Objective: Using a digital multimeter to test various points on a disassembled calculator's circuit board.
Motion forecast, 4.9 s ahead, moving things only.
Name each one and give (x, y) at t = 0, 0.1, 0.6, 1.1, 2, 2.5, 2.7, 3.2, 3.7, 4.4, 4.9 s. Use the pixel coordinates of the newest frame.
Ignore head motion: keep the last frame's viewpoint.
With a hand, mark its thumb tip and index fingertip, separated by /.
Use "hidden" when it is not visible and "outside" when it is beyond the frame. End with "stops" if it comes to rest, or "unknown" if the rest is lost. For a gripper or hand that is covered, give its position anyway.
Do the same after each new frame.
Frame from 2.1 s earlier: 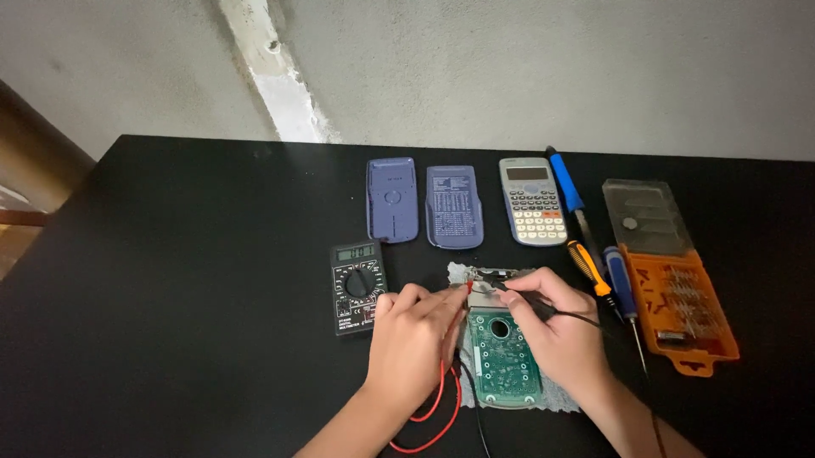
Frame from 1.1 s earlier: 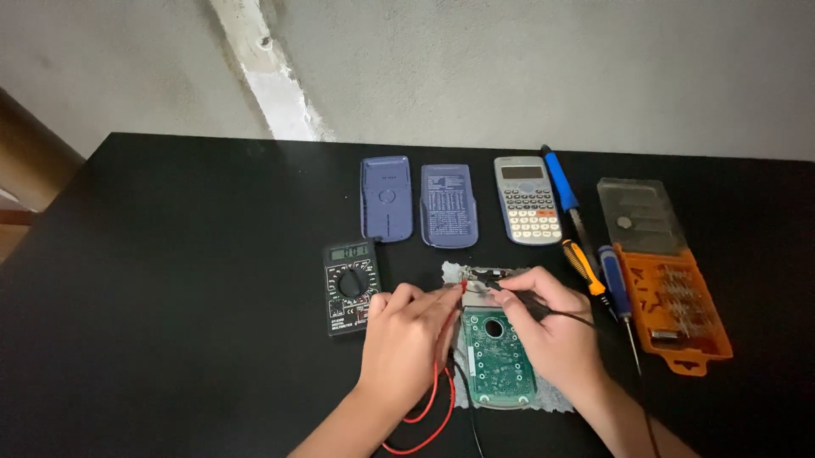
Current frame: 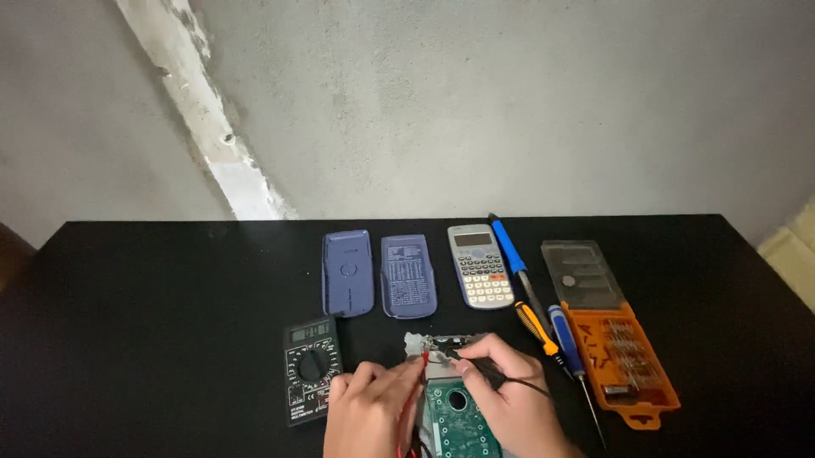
red multimeter probe: (415, 385) (415, 387) (415, 387) (415, 386) (416, 390) (414, 390) (416, 388) (416, 382) (418, 383) (407, 412) (406, 410)
black multimeter probe: (476, 364) (476, 366) (475, 367) (476, 366) (481, 370) (479, 372) (482, 369) (481, 365) (480, 364) (495, 380) (493, 378)
left hand: (420, 385)/(423, 354) (421, 385)/(424, 355) (418, 386)/(423, 356) (419, 388)/(424, 358) (419, 389)/(425, 359) (419, 386)/(422, 358) (418, 387)/(420, 356) (418, 386)/(421, 354) (420, 387)/(421, 355) (408, 417)/(425, 392) (405, 415)/(419, 391)
right hand: (458, 364)/(460, 367) (458, 363)/(460, 367) (457, 365)/(460, 367) (457, 364)/(459, 365) (458, 364)/(460, 365) (459, 365)/(459, 367) (462, 364)/(460, 363) (460, 362)/(461, 362) (461, 364)/(461, 363) (468, 363)/(483, 390) (465, 361)/(477, 381)

